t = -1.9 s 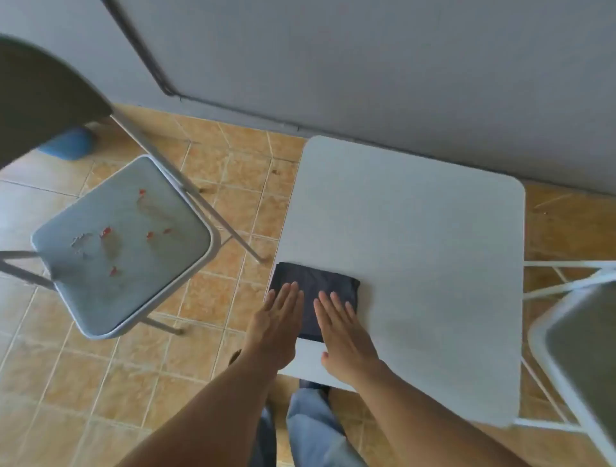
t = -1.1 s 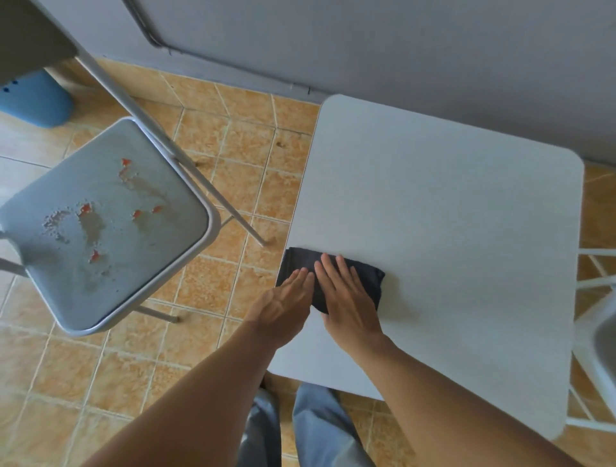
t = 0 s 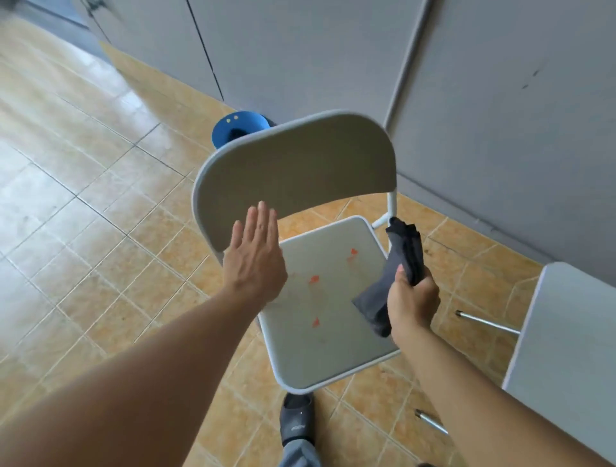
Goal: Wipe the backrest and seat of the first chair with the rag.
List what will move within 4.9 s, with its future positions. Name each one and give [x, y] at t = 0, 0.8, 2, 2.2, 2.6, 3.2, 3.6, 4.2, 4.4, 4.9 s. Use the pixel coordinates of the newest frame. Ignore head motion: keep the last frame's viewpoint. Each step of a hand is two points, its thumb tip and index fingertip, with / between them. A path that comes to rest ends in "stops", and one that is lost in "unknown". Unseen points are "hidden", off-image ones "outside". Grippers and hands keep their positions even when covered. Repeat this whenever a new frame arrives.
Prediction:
dark grey rag: [397, 274] [352, 149] [395, 168] [329, 146] [367, 157] [356, 166] [247, 222] [242, 201] [258, 261] [305, 310]
left hand: [279, 248]/[270, 210] [262, 172]/[237, 134] [265, 176]/[238, 138] [257, 187]/[239, 137] [198, 209]/[204, 156] [195, 221]/[202, 158] [189, 215]/[200, 161] [179, 226]/[193, 179] [190, 239]/[194, 186] [248, 348]/[256, 306]
right hand: [407, 271]/[409, 265] [352, 184]/[367, 133] [383, 198]/[402, 159] [313, 191]/[322, 144] [352, 185]/[373, 149] [343, 191]/[356, 151] [261, 239]/[238, 219] [262, 232]/[237, 198] [276, 267]/[248, 257] [341, 327]/[300, 303]

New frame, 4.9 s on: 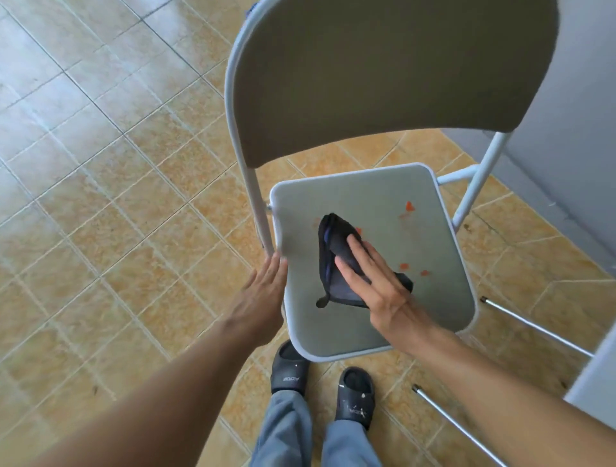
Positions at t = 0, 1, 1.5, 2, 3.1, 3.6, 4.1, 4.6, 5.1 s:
dark grey rag: [351, 268] [342, 216] [339, 255] [331, 290] [348, 320] [363, 263] [396, 220] [360, 298] [373, 198]
left hand: [266, 299]/[284, 248] [262, 292]/[282, 251] [263, 290]/[282, 250] [263, 287]/[281, 246] [266, 292]/[285, 249] [292, 276]/[291, 244] [304, 263]/[299, 233] [302, 266]/[297, 234] [301, 268]/[298, 235]
right hand: [391, 297]/[345, 257] [353, 236]/[331, 208] [350, 275]/[328, 246] [341, 312]/[314, 294] [352, 329]/[337, 328] [371, 278]/[351, 259] [411, 230]/[386, 219] [366, 298]/[348, 291] [376, 210]/[365, 192]

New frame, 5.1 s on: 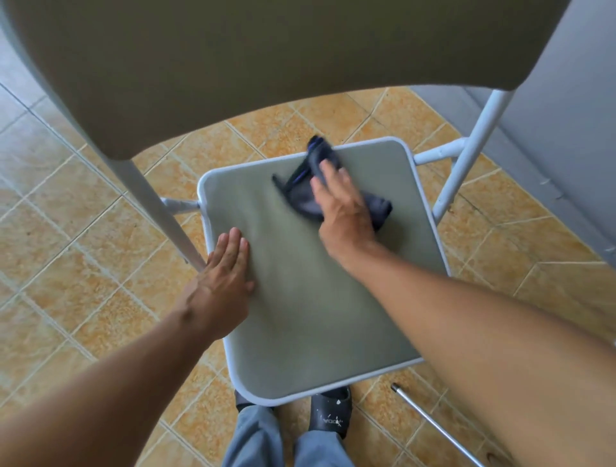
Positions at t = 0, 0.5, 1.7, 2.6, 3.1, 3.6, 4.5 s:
dark grey rag: [332, 191] [373, 203] [424, 276] [344, 337] [405, 258] [311, 325] hidden
left hand: [244, 286]/[238, 242] [249, 281]/[240, 238] [240, 285]/[240, 242] [210, 303]/[232, 264] [221, 310]/[237, 260] [227, 299]/[243, 253] unknown
right hand: [336, 207]/[323, 183] [381, 226]/[363, 195] [415, 307]/[413, 262] [333, 363]/[329, 320] [398, 283]/[397, 245] [306, 347]/[295, 314] unknown

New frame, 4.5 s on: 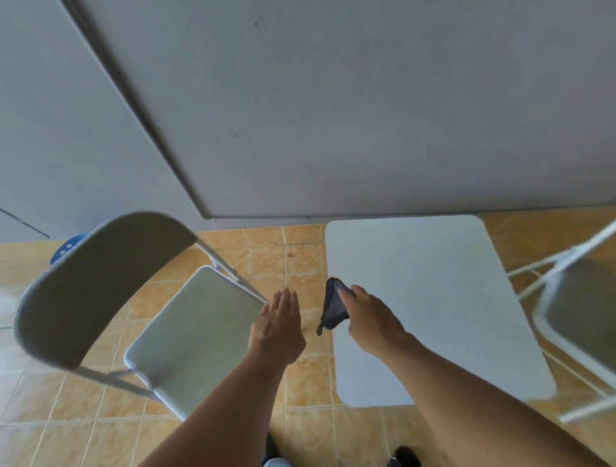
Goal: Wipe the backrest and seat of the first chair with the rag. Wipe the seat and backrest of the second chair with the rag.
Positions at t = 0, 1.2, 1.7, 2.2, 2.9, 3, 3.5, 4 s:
dark grey rag: [336, 304] outside outside [591, 332] [594, 341] [589, 333] [607, 347] [596, 279]
left hand: [287, 321]/[287, 283] outside [603, 340]/[587, 313] [543, 332]/[541, 300] [540, 332]/[544, 300] [540, 332]/[544, 300] [548, 326]/[550, 297] [572, 324]/[557, 299]
right hand: [354, 317]/[337, 289] outside outside [586, 355]/[578, 318] [594, 355]/[575, 331] [591, 349]/[572, 326] [609, 357]/[587, 340] [597, 288]/[588, 271]

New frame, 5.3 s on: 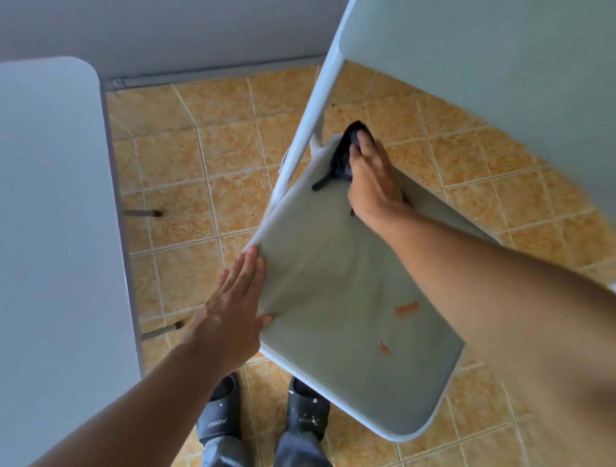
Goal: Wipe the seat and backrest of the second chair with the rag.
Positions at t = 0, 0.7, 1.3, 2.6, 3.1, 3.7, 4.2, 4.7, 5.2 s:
dark grey rag: [359, 162] [412, 193] [389, 280] [388, 358] [420, 308] [479, 233] [389, 369] [348, 292] [502, 106]
left hand: [268, 323]/[259, 259] [274, 312]/[259, 251] [272, 312]/[259, 251] [311, 319]/[311, 255] [312, 321]/[312, 255] [312, 322]/[312, 253] [305, 324]/[308, 253] [249, 313]/[252, 262] [343, 171]/[327, 85]
right hand: [362, 177]/[360, 141] [418, 218]/[413, 185] [413, 279]/[380, 265] [403, 357]/[375, 335] [406, 324]/[401, 286] [483, 260]/[478, 220] [407, 367]/[372, 355] [346, 306]/[335, 265] [528, 225]/[533, 74]

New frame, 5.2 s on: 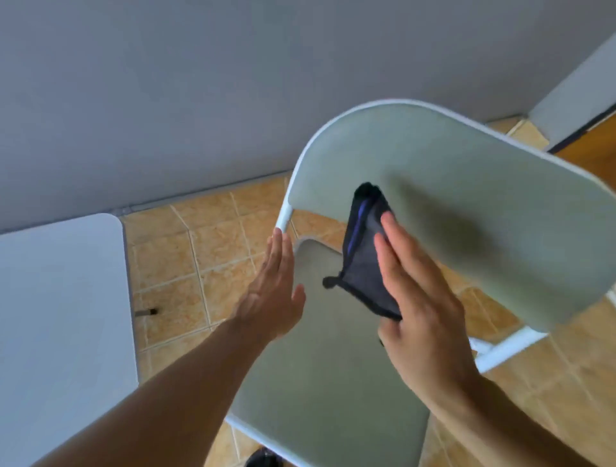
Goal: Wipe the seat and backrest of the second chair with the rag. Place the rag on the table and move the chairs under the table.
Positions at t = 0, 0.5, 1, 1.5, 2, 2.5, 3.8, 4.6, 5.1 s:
dark grey rag: [371, 255] [364, 215] [401, 217] [489, 212] [524, 197] [523, 295] outside outside outside
left hand: [300, 282]/[282, 232] [300, 273]/[290, 210] [298, 273]/[295, 214] [358, 186]/[404, 97] [368, 188]/[405, 97] [375, 192]/[407, 95] outside/[230, 434] outside outside
right hand: [403, 318]/[376, 244] [343, 227]/[327, 211] [379, 220]/[363, 208] [467, 217]/[444, 203] [538, 195]/[499, 176] [504, 306]/[473, 290] [236, 466]/[227, 415] outside outside

